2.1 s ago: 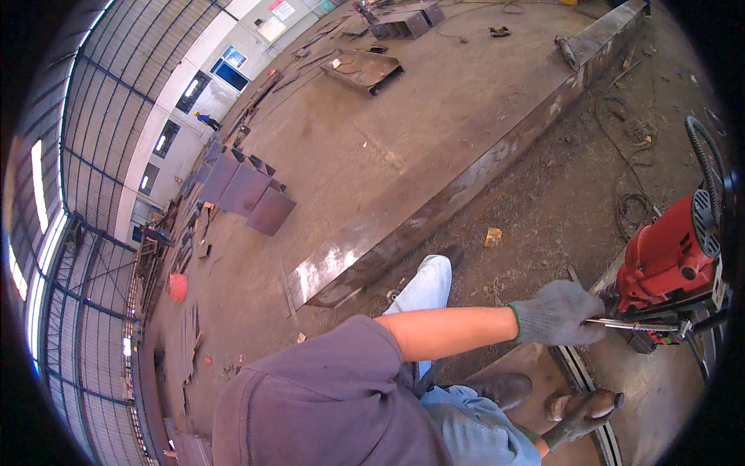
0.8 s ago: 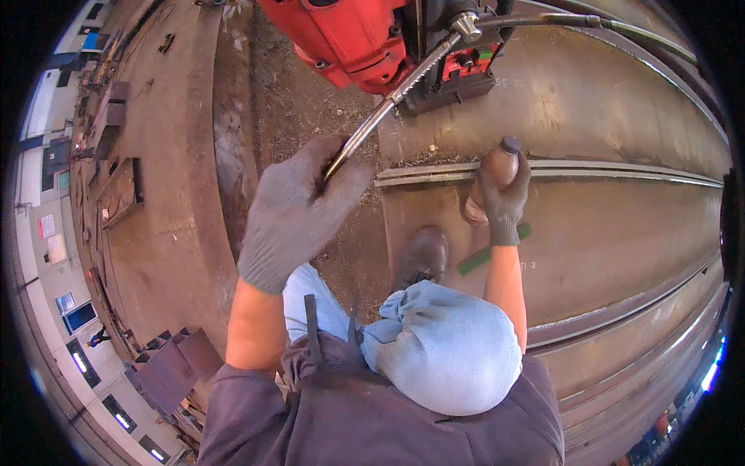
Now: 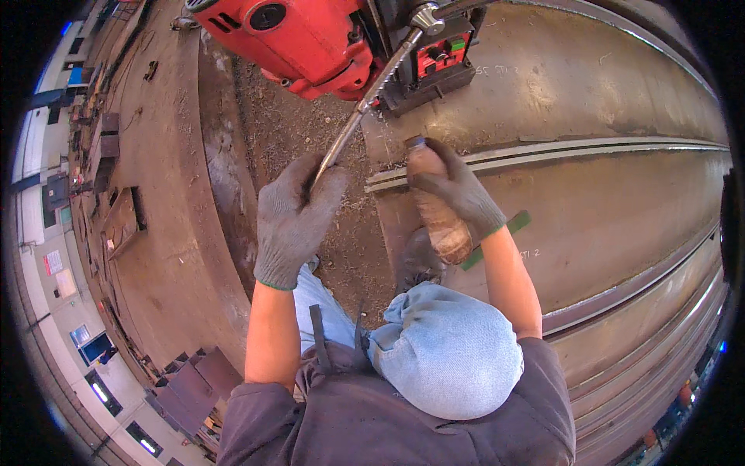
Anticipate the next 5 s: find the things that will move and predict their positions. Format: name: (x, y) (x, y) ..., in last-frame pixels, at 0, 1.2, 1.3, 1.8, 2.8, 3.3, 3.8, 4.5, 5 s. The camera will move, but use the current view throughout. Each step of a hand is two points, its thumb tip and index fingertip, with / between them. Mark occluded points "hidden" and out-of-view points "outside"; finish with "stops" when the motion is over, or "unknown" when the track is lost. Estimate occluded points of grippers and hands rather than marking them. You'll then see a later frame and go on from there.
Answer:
brown-stained plastic squeeze bottle: (436, 204) (466, 182) (466, 177) (467, 173) (422, 212) (487, 167) (498, 169) stops
right hand: (415, 179)/(430, 140) (447, 193)/(481, 149) (446, 187)/(481, 148) (445, 184)/(485, 149) (407, 166)/(410, 159) (465, 169)/(511, 136) (475, 167)/(522, 148) stops

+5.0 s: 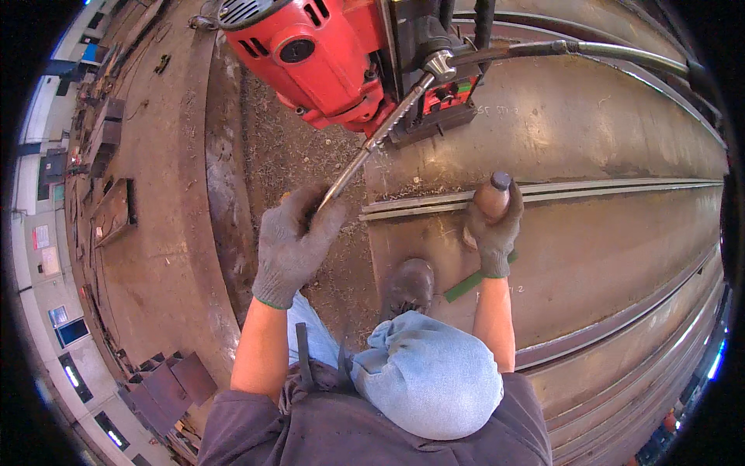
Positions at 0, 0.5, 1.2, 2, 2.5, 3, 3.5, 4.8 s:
brown-stained plastic squeeze bottle: (489, 205) (420, 239) (418, 233) (494, 225) (493, 215) (496, 214) (495, 214) (485, 217)
left hand: (336, 206)/(324, 194) (337, 208)/(323, 194) (339, 206)/(325, 193) (331, 211)/(312, 187) (342, 212)/(345, 216) (344, 207)/(325, 206) (347, 211)/(333, 203) (339, 201)/(322, 191)
right hand: (469, 205)/(513, 184) (409, 220)/(425, 183) (410, 207)/(427, 180) (479, 219)/(524, 208) (482, 205)/(527, 196) (485, 207)/(528, 197) (484, 208)/(526, 198) (475, 211)/(518, 192)

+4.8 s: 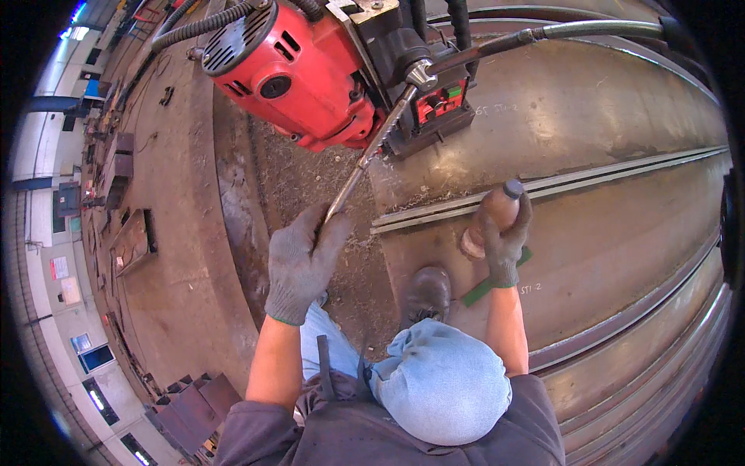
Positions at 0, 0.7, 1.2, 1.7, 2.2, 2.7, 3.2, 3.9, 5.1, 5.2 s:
brown-stained plastic squeeze bottle: (492, 218) (425, 252) (423, 253) (479, 222) (564, 224) (567, 224) (564, 221) (514, 226) (416, 252) (416, 252)
left hand: (342, 219)/(327, 210) (340, 218)/(327, 209) (338, 220)/(325, 213) (339, 223)/(342, 222) (332, 218)/(340, 216) (331, 221)/(336, 217) (341, 231)/(329, 216) (349, 222)/(335, 233) (353, 223)/(337, 221) (352, 223)/(337, 220)
right hand: (482, 213)/(523, 189) (405, 217)/(413, 194) (412, 205)/(410, 200) (465, 222)/(498, 183) (550, 214)/(587, 216) (559, 216)/(592, 222) (560, 213)/(592, 218) (518, 225)/(546, 204) (410, 200)/(407, 202) (411, 202)/(410, 201)

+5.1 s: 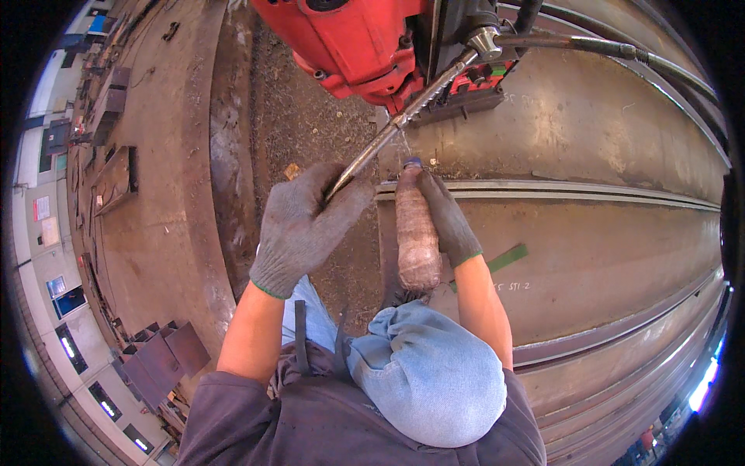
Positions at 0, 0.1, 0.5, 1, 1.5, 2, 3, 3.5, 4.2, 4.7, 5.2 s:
brown-stained plastic squeeze bottle: (417, 228) (416, 228) (425, 225) (533, 218) (518, 204) stops
left hand: (367, 188)/(345, 181) (366, 187)/(346, 180) (366, 188)/(345, 178) (352, 194)/(340, 174) (351, 190)/(339, 177) (352, 189)/(338, 182) (354, 212)/(324, 166) (360, 196)/(340, 195) (365, 186)/(336, 197) (363, 187)/(341, 188) (360, 188)/(341, 185)
right hand: (423, 172)/(415, 173) (423, 174)/(418, 173) (419, 199)/(440, 172) (517, 206)/(562, 211) (496, 197)/(543, 195) stops

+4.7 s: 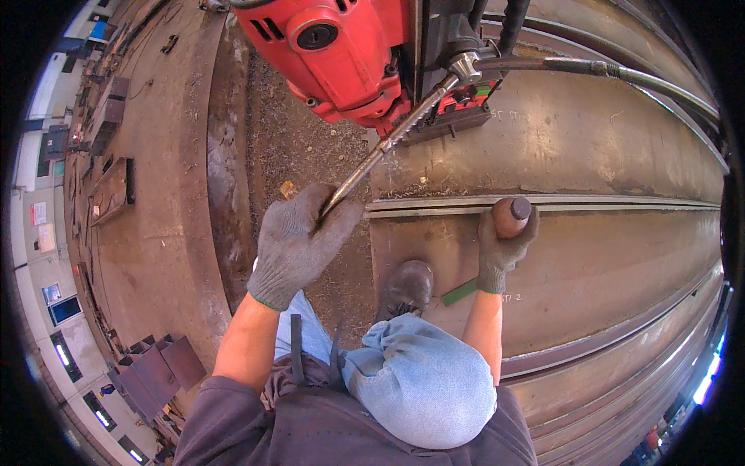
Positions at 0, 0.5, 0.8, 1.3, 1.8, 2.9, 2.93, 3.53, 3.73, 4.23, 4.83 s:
brown-stained plastic squeeze bottle: (509, 218) (510, 218) (510, 219) (510, 217) (509, 217) (510, 220) (510, 220) (511, 218) (511, 218) (512, 225) (556, 259)
metal spoked feed handle of red magnetic drill: (464, 68) (465, 67) (464, 66) (466, 65) (464, 67) (466, 67) (466, 66) (467, 64) (467, 65) (465, 65) (427, 67)
left hand: (353, 207)/(332, 208) (350, 207)/(333, 204) (354, 207)/(332, 204) (350, 205)/(329, 193) (355, 204)/(331, 197) (348, 209)/(331, 200) (348, 208)/(331, 200) (350, 207)/(330, 196) (353, 205)/(332, 197) (358, 205)/(339, 203) (378, 210)/(360, 210)
right hand: (483, 212)/(534, 209) (484, 212)/(535, 210) (484, 212)/(535, 209) (486, 210)/(537, 208) (485, 211)/(536, 208) (486, 214)/(536, 210) (486, 213)/(537, 210) (486, 211)/(537, 209) (486, 211)/(536, 209) (504, 214)/(547, 213) (588, 249)/(599, 255)

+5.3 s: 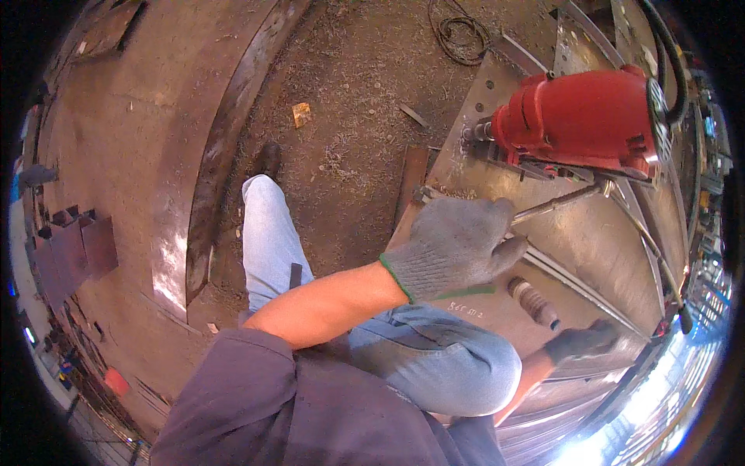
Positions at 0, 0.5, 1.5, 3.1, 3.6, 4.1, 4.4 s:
metal spoked feed handle of red magnetic drill: (605, 186) (606, 185) (601, 183) (614, 199) (606, 191) (606, 186) (595, 182)
left hand: (519, 246)/(500, 226) (526, 243)/(503, 226) (504, 229)/(480, 210) (552, 280)/(539, 230) (495, 226)/(475, 214) stops
right hand: (615, 325)/(616, 318) (694, 305)/(689, 294) (694, 319)/(693, 289) unknown

